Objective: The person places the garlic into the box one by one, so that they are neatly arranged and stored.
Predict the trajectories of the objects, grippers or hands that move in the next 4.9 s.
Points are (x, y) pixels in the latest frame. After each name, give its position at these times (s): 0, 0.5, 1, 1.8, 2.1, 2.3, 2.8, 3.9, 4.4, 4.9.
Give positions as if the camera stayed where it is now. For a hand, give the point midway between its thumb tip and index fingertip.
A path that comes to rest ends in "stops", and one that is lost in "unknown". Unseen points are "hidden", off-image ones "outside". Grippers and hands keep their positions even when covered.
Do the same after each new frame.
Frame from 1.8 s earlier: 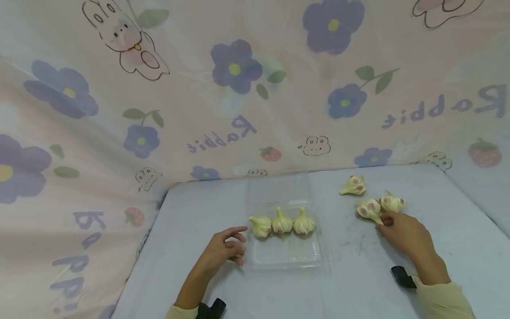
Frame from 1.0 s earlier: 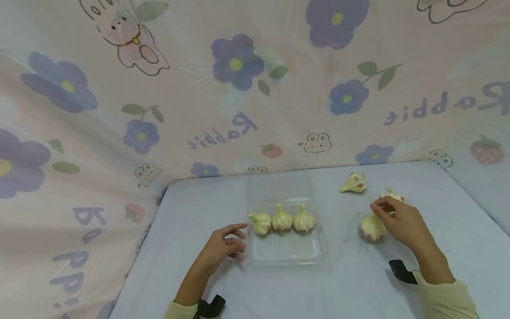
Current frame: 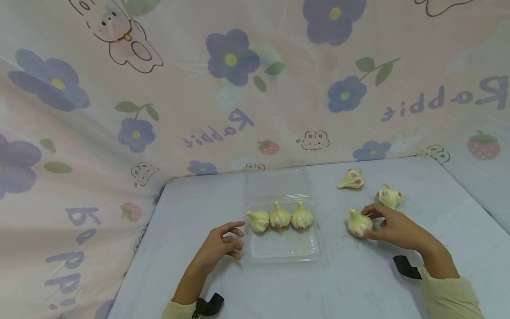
garlic bulb: (359, 224) (356, 224) (356, 223) (360, 203) (361, 202) (361, 202) (357, 202) (328, 208) (316, 211) (301, 216)
right hand: (366, 224) (363, 226) (363, 224) (370, 207) (371, 206) (371, 206) (366, 206) (334, 210) (320, 210) (305, 216)

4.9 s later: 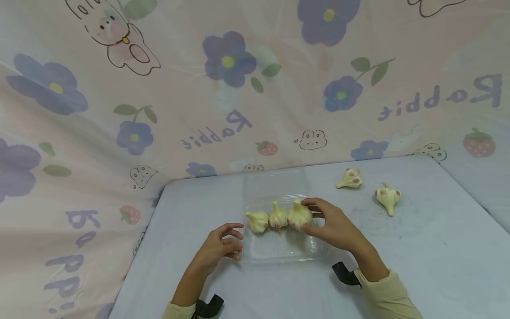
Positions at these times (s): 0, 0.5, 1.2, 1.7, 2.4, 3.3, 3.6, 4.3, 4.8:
garlic bulb: (300, 216) (285, 220) (268, 227) (261, 239) (261, 244) stops
right hand: (303, 216) (290, 222) (271, 230) (264, 242) (263, 246) (293, 227) (331, 210) (398, 202) (398, 209)

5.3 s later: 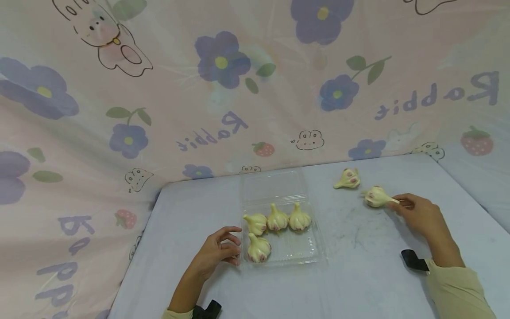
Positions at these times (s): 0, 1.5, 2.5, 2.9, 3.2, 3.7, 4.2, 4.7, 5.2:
garlic bulb: (377, 197) (363, 206) (360, 206) (363, 200) (362, 199) (352, 201) (337, 205) (320, 212) (301, 221)
right hand: (397, 201) (366, 208) (367, 208) (370, 203) (370, 201) (359, 203) (343, 207) (324, 213) (304, 223)

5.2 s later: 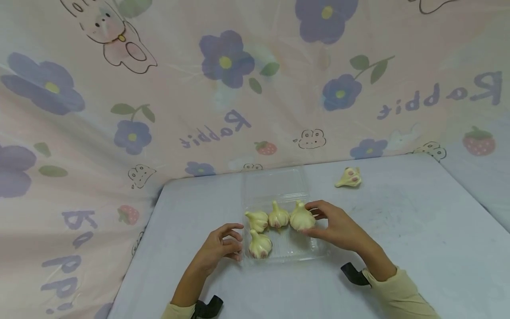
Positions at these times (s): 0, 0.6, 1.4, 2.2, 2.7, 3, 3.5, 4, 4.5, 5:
garlic bulb: (302, 219) (287, 231) (284, 237) stops
right hand: (306, 221) (291, 234) (287, 240) (289, 240) (291, 238) (312, 216) (341, 179) (348, 173) (353, 174) (369, 176)

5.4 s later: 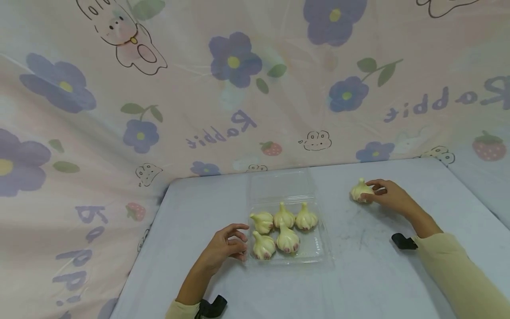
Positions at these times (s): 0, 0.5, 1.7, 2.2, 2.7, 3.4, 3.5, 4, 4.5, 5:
garlic bulb: (362, 191) (362, 198) (359, 197) (357, 195) (356, 199) (359, 205) (359, 205) (356, 207) (349, 209) (333, 211)
right hand: (369, 190) (367, 194) (364, 196) (363, 195) (363, 199) (367, 205) (368, 206) (367, 208) (358, 211) (340, 212)

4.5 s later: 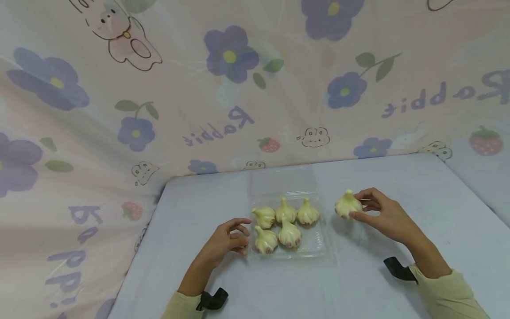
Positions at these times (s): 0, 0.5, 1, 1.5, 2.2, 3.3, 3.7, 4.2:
garlic bulb: (348, 206) (332, 208) (322, 214) (316, 225) (314, 230) (315, 235) stops
left hand: (251, 232) (253, 232) (252, 233) (253, 233) (253, 233) (247, 207) (250, 186) (253, 185)
right hand: (357, 207) (339, 209) (326, 214) (318, 225) (315, 231) (328, 227) (334, 231) (335, 235)

